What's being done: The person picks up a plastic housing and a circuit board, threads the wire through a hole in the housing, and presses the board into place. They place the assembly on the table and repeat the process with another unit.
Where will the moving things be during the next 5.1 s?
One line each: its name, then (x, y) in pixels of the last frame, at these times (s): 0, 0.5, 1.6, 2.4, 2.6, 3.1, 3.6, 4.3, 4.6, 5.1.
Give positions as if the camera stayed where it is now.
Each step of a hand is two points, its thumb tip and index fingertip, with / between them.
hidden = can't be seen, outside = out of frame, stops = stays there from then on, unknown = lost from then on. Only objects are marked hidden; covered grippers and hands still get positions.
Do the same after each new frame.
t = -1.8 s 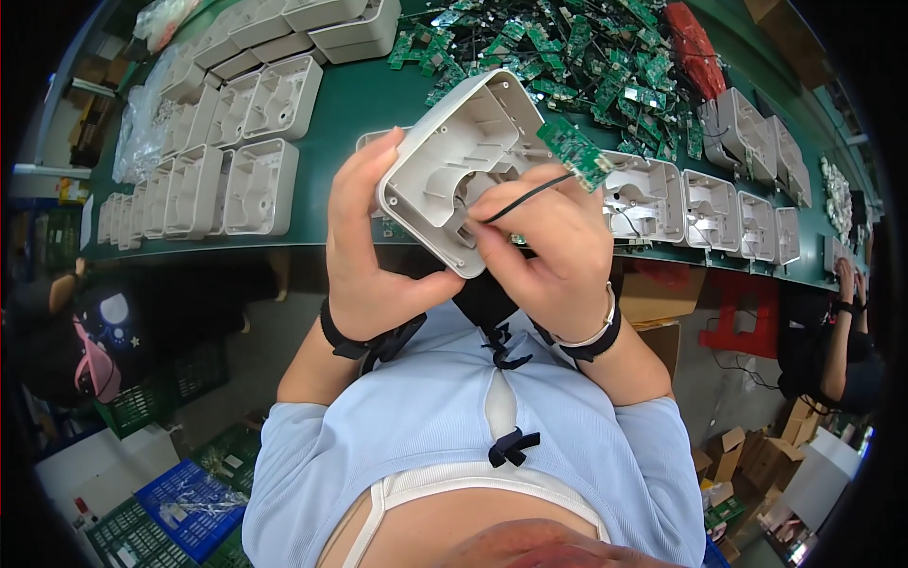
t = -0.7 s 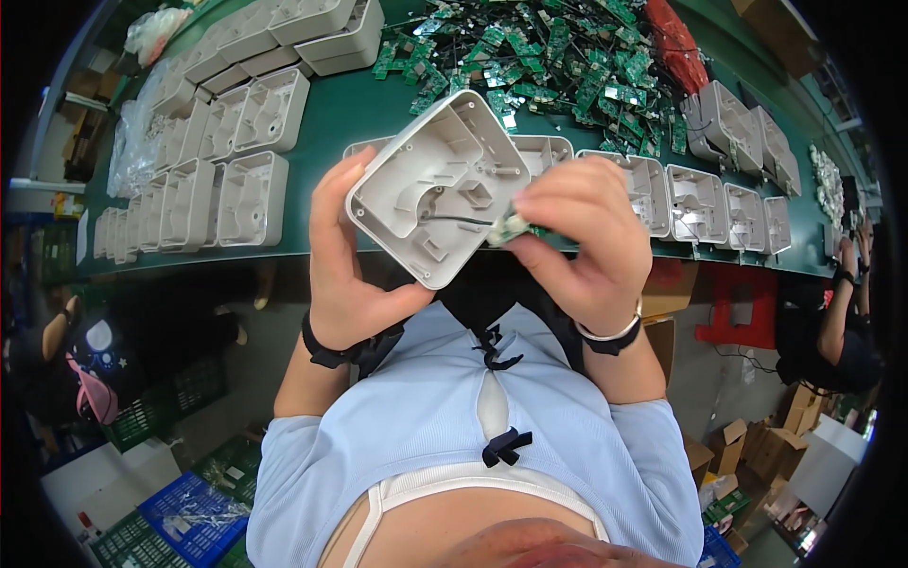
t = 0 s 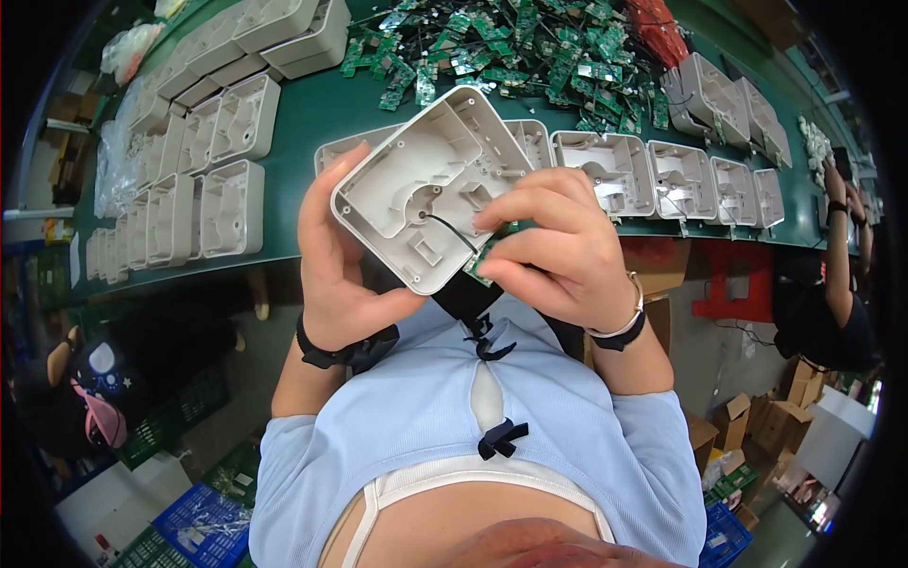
white plastic housing: (436, 179) (463, 175) (806, 161) (784, 131) stops
green circuit board with wire: (490, 260) hidden hidden (789, 160) stops
white housing with circuit board: (335, 153) (335, 153) (335, 153) (335, 153) (359, 180) (381, 176) (472, 170) (595, 168) (662, 187) (721, 195)
white housing with circuit board: (529, 145) (529, 145) (529, 145) (529, 145) (529, 145) (543, 167) (637, 187) (714, 206) (757, 228) (774, 216)
white housing with circuit board: (607, 172) (607, 172) (607, 172) (607, 172) (607, 172) (632, 178) (709, 198) (767, 224) (800, 249) (819, 242)
white housing with circuit board: (682, 180) (682, 180) (682, 180) (682, 180) (682, 180) (706, 186) (762, 207) (801, 236) (825, 258) (800, 218)
white housing with circuit board: (732, 192) (732, 192) (732, 192) (732, 192) (732, 192) (740, 193) (759, 185) (781, 194) (795, 206) (834, 237)
white housing with circuit board: (768, 197) (768, 197) (768, 197) (768, 197) (768, 197) (773, 196) (786, 189) (801, 205) (812, 216) (846, 244)
right hand: (487, 274)/(495, 255) (514, 255)/(503, 232) (810, 189)/(806, 184) (791, 162)/(788, 149) (787, 183)/(789, 177) (746, 207)/(752, 209) (767, 198)/(765, 195) (770, 192)/(783, 199) (779, 198)/(788, 214) (780, 218)/(786, 222)

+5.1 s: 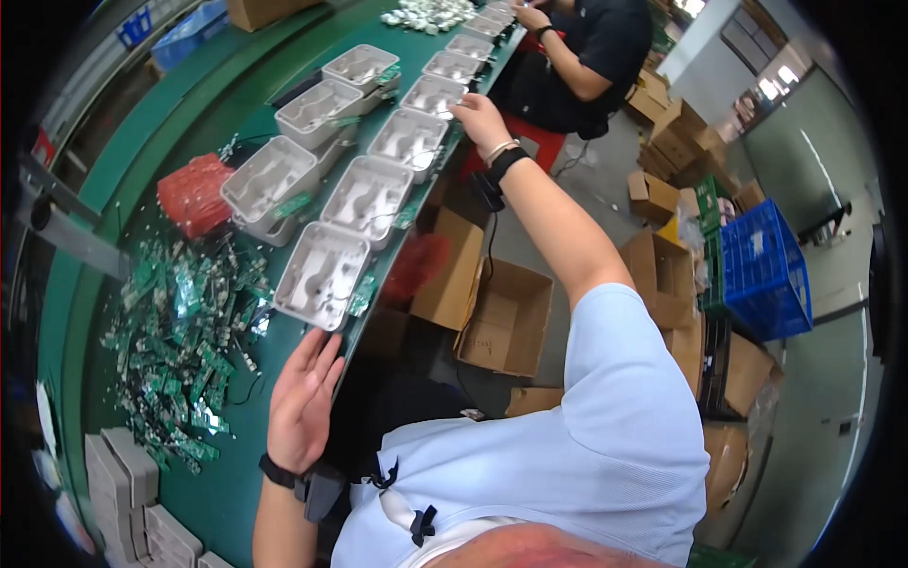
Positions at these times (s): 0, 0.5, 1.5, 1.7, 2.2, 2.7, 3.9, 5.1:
white plastic housing: outside outside outside outside outside (256, 465) (259, 455) (261, 453)
green circuit board with wire: hidden hidden hidden hidden hidden (284, 361) (285, 424) (269, 423)
white housing with circuit board: (321, 274) (322, 251) stops
white housing with circuit board: (367, 199) (368, 176) stops
left hand: (307, 374)/(317, 329) (328, 333)/(329, 301) (278, 499)/(245, 485) (250, 542)/(223, 549) outside (296, 491)/(287, 494) (301, 488)/(225, 462) (304, 491)/(223, 462)
right hand: (444, 106)/(455, 95) (445, 100)/(466, 80) (196, 252)/(197, 252) (149, 221)/(146, 219) (172, 319)/(160, 329) (271, 396)/(260, 388) (286, 465)/(282, 466) (285, 470)/(285, 470)

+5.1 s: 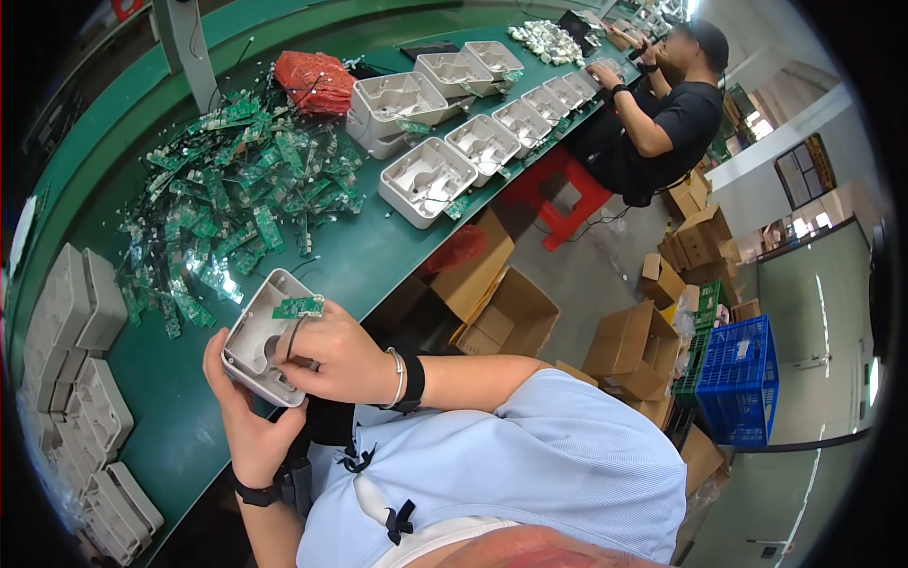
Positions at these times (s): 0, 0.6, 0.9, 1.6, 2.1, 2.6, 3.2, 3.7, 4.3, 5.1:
white plastic housing: (270, 338) (271, 336) (272, 335) (275, 338) (276, 340) (277, 341) (273, 348) (275, 342) (339, 298) (346, 264)
green circuit board with wire: (298, 308) (292, 315) (289, 312) (294, 311) (321, 332) (289, 310) (323, 370) (323, 380) (391, 335) (407, 273)
right hand: (289, 366)/(292, 364) (291, 365)/(295, 362) (290, 365)/(295, 360) (287, 364)/(288, 358) (304, 335)/(300, 322) (303, 307)/(294, 281) (336, 368)/(318, 364) (332, 384)/(325, 373) (389, 331)/(379, 320) (418, 258)/(399, 254)

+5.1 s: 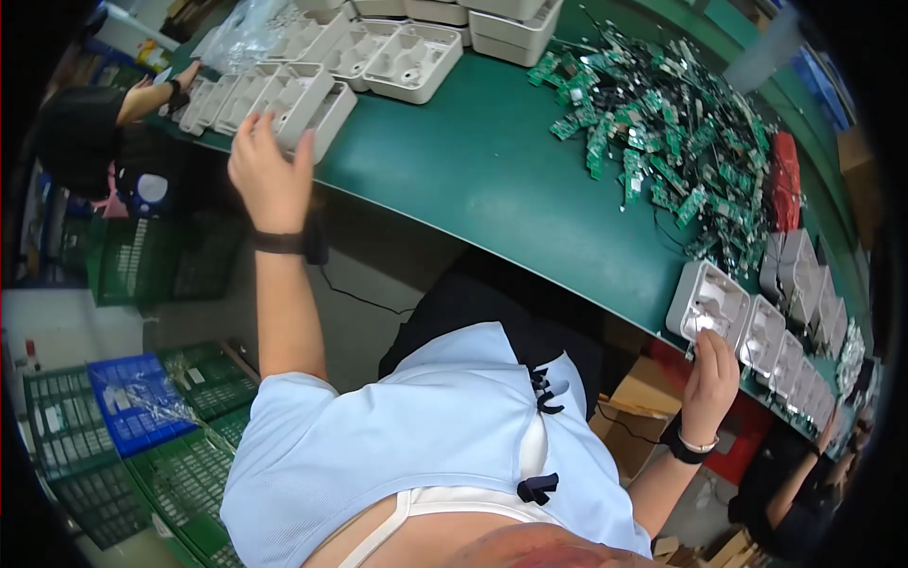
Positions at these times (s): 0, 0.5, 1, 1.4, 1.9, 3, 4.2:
white plastic housing: (291, 104) (319, 104) (555, 215) (553, 216) (559, 221) (561, 236) (561, 236)
green circuit board with wire: hidden hidden hidden (752, 171) hidden (639, 254) (612, 246)
left hand: (308, 134)/(276, 116) (305, 151)/(294, 140) (502, 263)/(508, 255) (503, 267)/(515, 233) (513, 271)/(515, 161) (527, 297)/(540, 184) (530, 306)/(535, 182)
right hand: (702, 351)/(703, 335) (707, 317)/(714, 299) (696, 219)/(700, 208) (774, 202)/(761, 185) (633, 248)/(636, 238) (565, 266)/(567, 262) (556, 265)/(558, 258)

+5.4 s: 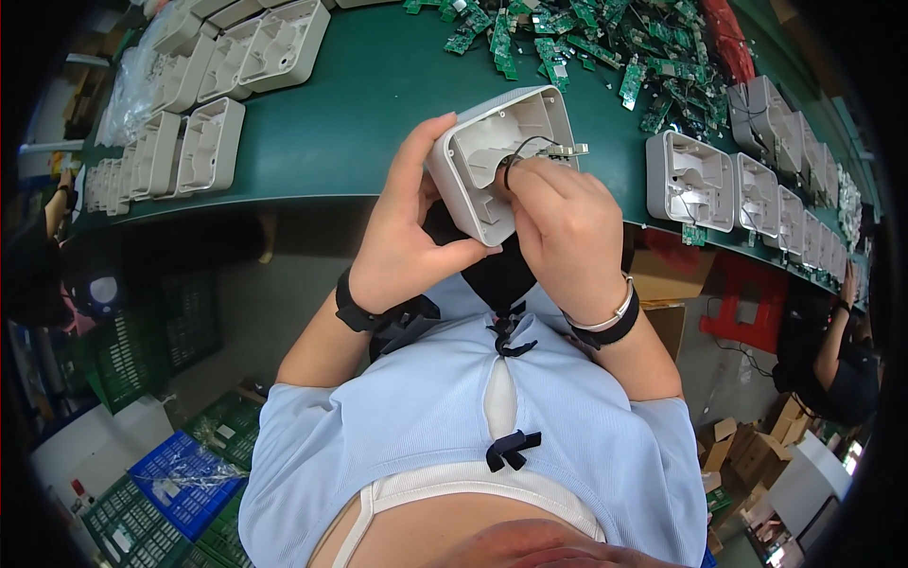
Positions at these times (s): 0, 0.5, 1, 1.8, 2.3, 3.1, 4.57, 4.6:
white plastic housing: hidden (495, 151) (515, 152) (509, 149) (505, 148) (502, 151) (486, 116) (486, 116)
green circuit board with wire: (563, 151) (556, 146) (569, 149) (565, 146) (557, 147) (563, 150) (478, 121) (478, 122)
right hand: (520, 192)/(511, 178) (505, 188)/(505, 181) (512, 184)/(523, 186) (506, 177)/(518, 181) (495, 175)/(504, 180) (496, 170)/(502, 166) (516, 149)/(507, 133) (517, 147)/(509, 132)

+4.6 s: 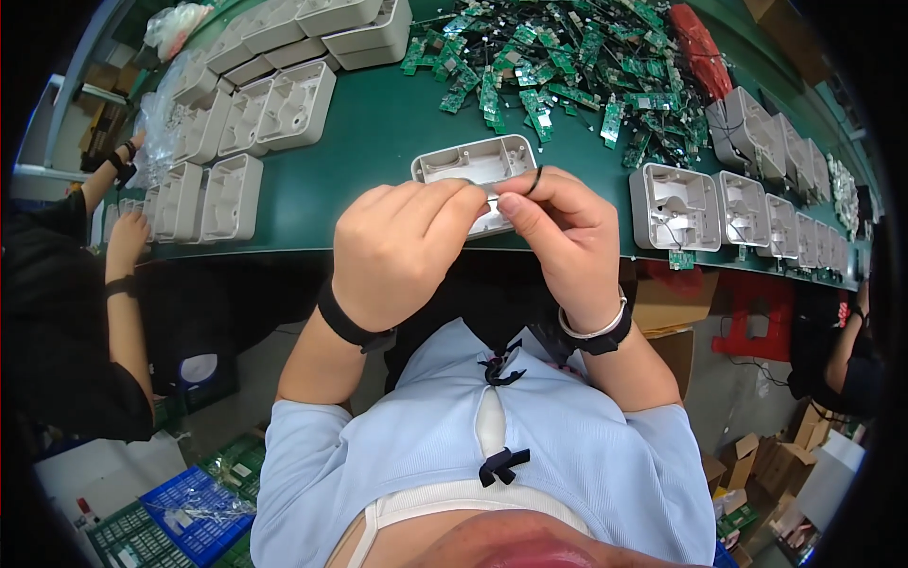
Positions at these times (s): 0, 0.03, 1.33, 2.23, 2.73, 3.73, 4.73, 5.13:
white plastic housing: (477, 177) (477, 177) (486, 197) (482, 206) (487, 205) (485, 197) (492, 203) (541, 210)
green circuit board with wire: (470, 183) (470, 183) (543, 167) (541, 182) (531, 186) (526, 225) (501, 273) (536, 278)
left hand: (465, 218)/(469, 197) (465, 220)/(470, 199) (464, 261)/(428, 153) (482, 272)/(438, 168) (482, 274)/(435, 167) (469, 266)/(428, 161) (480, 270)/(431, 160) (508, 270)/(476, 158)
right hand: (504, 205)/(496, 192) (506, 204)/(497, 190) (516, 204)/(515, 194) (494, 231)/(487, 224) (499, 242)/(489, 232) (535, 235)/(530, 218) (503, 270)/(507, 250) (544, 272)/(539, 262)

